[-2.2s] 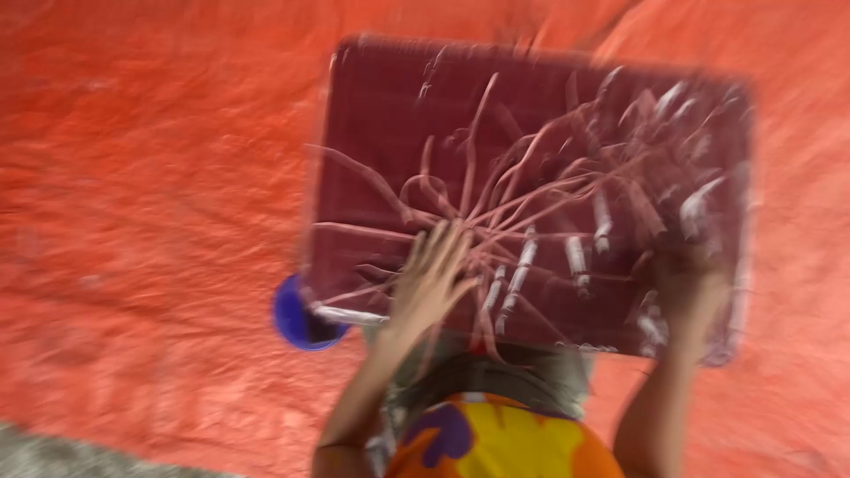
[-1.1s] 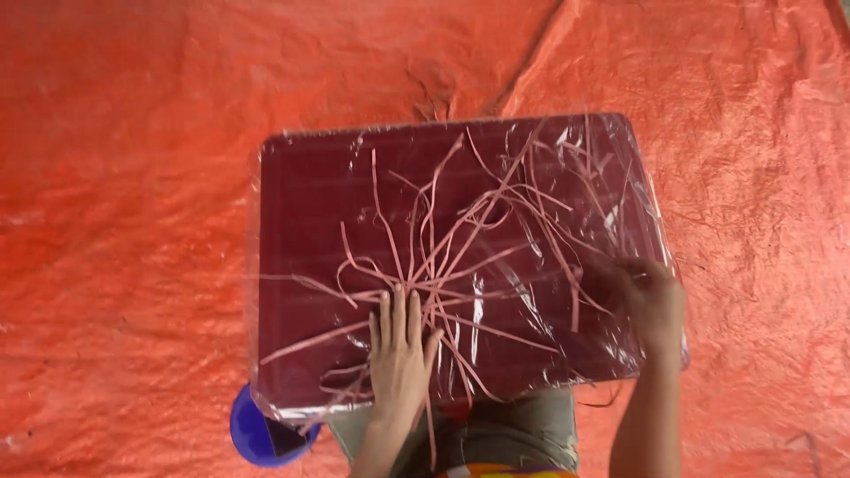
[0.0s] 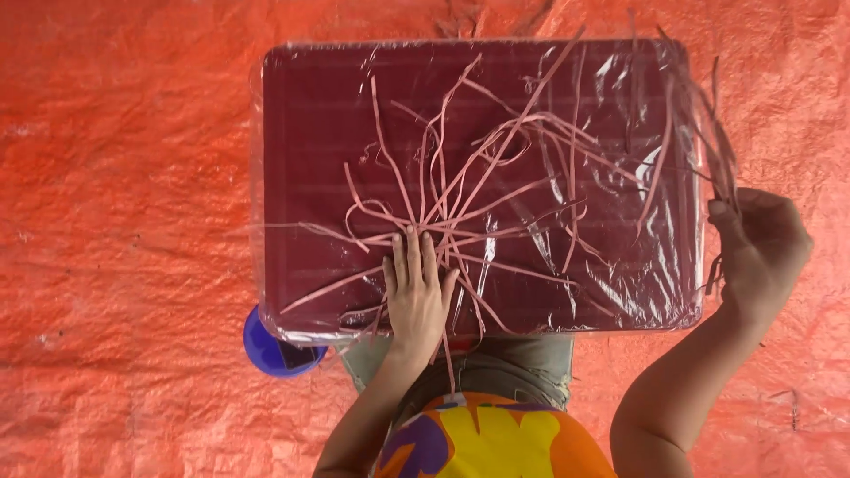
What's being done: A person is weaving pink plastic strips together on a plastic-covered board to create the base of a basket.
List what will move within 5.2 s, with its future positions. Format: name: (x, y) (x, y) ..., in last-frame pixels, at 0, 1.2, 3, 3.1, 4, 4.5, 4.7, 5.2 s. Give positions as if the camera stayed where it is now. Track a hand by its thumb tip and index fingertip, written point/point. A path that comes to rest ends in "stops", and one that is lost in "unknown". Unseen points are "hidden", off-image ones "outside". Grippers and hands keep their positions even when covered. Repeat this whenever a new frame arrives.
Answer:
woven pink strip basket base: (430, 239) (430, 239) (418, 251) (422, 250) (423, 251) (421, 249) (420, 249) (427, 239)
bunch of loose pink strips: (711, 153) (623, 178) stops
pink plastic strip: hidden (718, 155) (695, 305) (630, 246) (438, 231) (415, 215) (379, 221) (408, 214)
left hand: (459, 271)/(425, 234) (460, 273)/(425, 237) (469, 285)/(469, 266) (434, 260)/(431, 240) (420, 221)/(409, 186) (399, 225)/(401, 222) (394, 223)/(398, 220) (401, 222)/(403, 216)
right hand: (712, 208)/(735, 195) (697, 206)/(679, 192) (749, 279)/(721, 294) (612, 251)/(596, 248) (446, 231)/(434, 236) (451, 231)/(441, 238) (452, 231)/(443, 238) (440, 228)/(432, 221)

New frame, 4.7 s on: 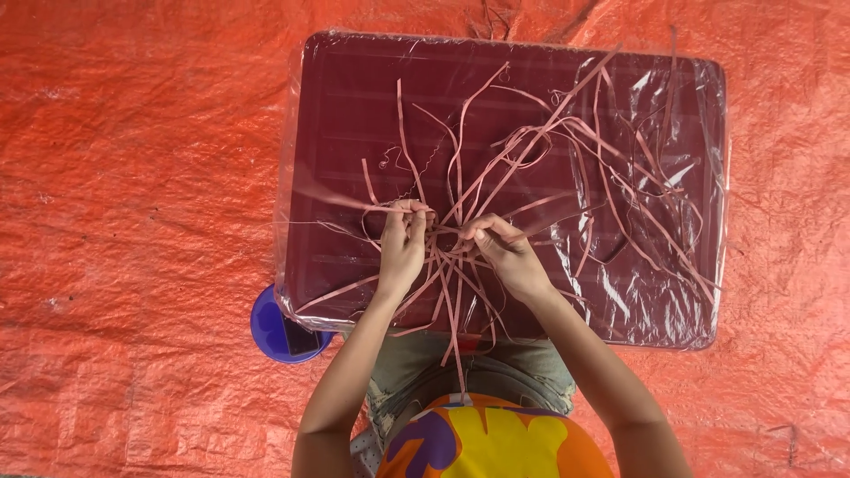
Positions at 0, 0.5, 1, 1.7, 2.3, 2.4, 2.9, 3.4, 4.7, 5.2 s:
pink plastic strip: (405, 211) (434, 207) (445, 209) hidden hidden hidden hidden hidden hidden hidden
left hand: (419, 215)/(424, 212) (427, 214)/(429, 209) (437, 234)/(433, 200) (437, 234)/(429, 214) (436, 239)/(430, 215) (434, 239)/(428, 212) (431, 236)/(422, 193) (429, 240)/(428, 205) (410, 241)/(417, 204) (428, 254)/(434, 220)
right hand: (476, 228)/(466, 233) (464, 223)/(457, 216) (465, 224)/(455, 219) (456, 230)/(449, 218) (464, 222)/(450, 218) (465, 223)/(448, 221) (456, 222)/(442, 219) (454, 227)/(438, 226) (456, 235)/(449, 228) (463, 246)/(459, 234)

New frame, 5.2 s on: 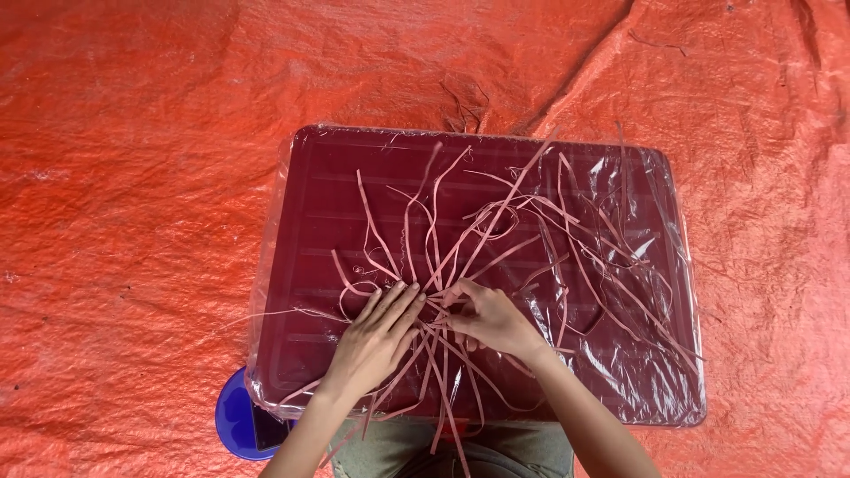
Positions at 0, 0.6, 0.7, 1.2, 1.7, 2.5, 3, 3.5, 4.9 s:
left hand: (416, 333)/(422, 298) (413, 330)/(421, 296) (405, 332)/(421, 296) (407, 333)/(425, 301) (428, 338)/(426, 300) (433, 343)/(426, 304) (436, 344)/(431, 309) (433, 335)/(427, 306) (437, 329)/(429, 275)
right hand: (452, 323)/(447, 311) (450, 346)/(450, 327) (438, 361)/(446, 324) (451, 354)/(451, 319) (455, 357)/(453, 317) (463, 325)/(453, 308) (461, 325)/(454, 308) (469, 323)/(455, 308) (474, 326)/(456, 307)

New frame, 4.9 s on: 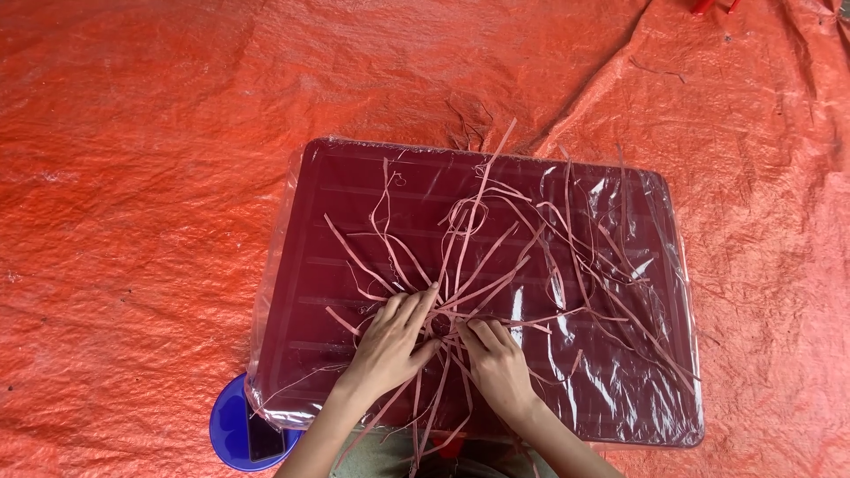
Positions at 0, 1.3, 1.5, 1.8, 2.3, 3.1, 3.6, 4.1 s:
pink plastic strip: hidden hidden (574, 277) (639, 296) (652, 314) (642, 320) hidden hidden
left hand: (439, 342)/(433, 287) (434, 344)/(438, 308) stops
right hand: (476, 339)/(458, 320) (587, 295)/(591, 282) (569, 296)/(574, 290) (653, 317)/(650, 316) (681, 316)/(676, 314) (668, 353)/(671, 361) unknown

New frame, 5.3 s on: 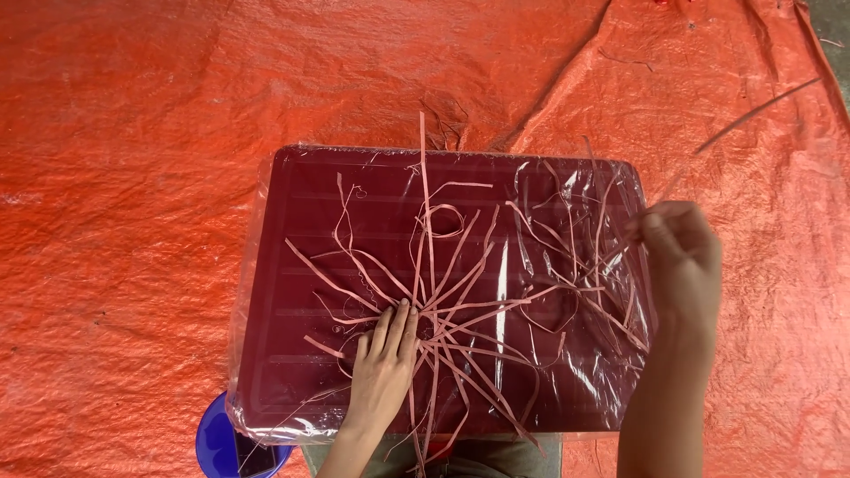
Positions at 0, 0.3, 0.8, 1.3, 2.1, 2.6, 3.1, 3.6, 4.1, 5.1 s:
pink plastic strip: (671, 189) (650, 204) (437, 300) (428, 283) (408, 290) (416, 307) hidden hidden hidden hidden
right hand: (640, 228)/(645, 222) (639, 229)/(642, 225) (474, 310)/(453, 307) (444, 281)/(443, 288) (418, 292)/(408, 295) (441, 297)/(428, 306) (441, 311)/(431, 316) (443, 306)/(438, 306) (453, 280)/(443, 281) (455, 279)/(442, 283)

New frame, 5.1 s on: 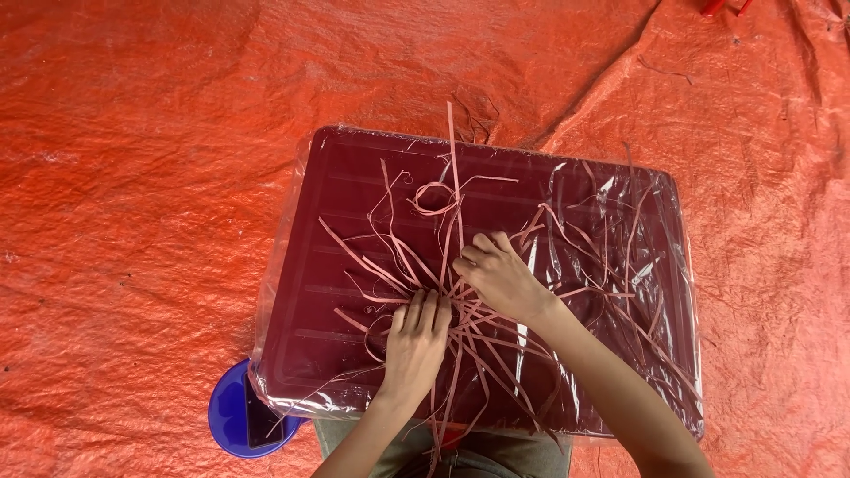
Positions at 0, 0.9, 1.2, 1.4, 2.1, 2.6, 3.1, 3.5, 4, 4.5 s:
left hand: (438, 329)/(444, 297) (455, 307)/(459, 294) (450, 307)/(459, 295) (447, 309)/(456, 301) (450, 312)/(456, 302) (445, 319)/(451, 304) (441, 326)/(448, 311) (452, 333)/(455, 315) (448, 329)/(449, 316) (444, 327)/(446, 315)
right hand: (481, 269)/(467, 272) (464, 279)/(467, 281) (468, 310)/(457, 313) (555, 291)/(557, 287) (522, 278)/(489, 303) (474, 289)/(473, 277) (462, 296)/(467, 287) (458, 311)/(457, 304) (461, 305)/(455, 297) (474, 322)/(466, 319)

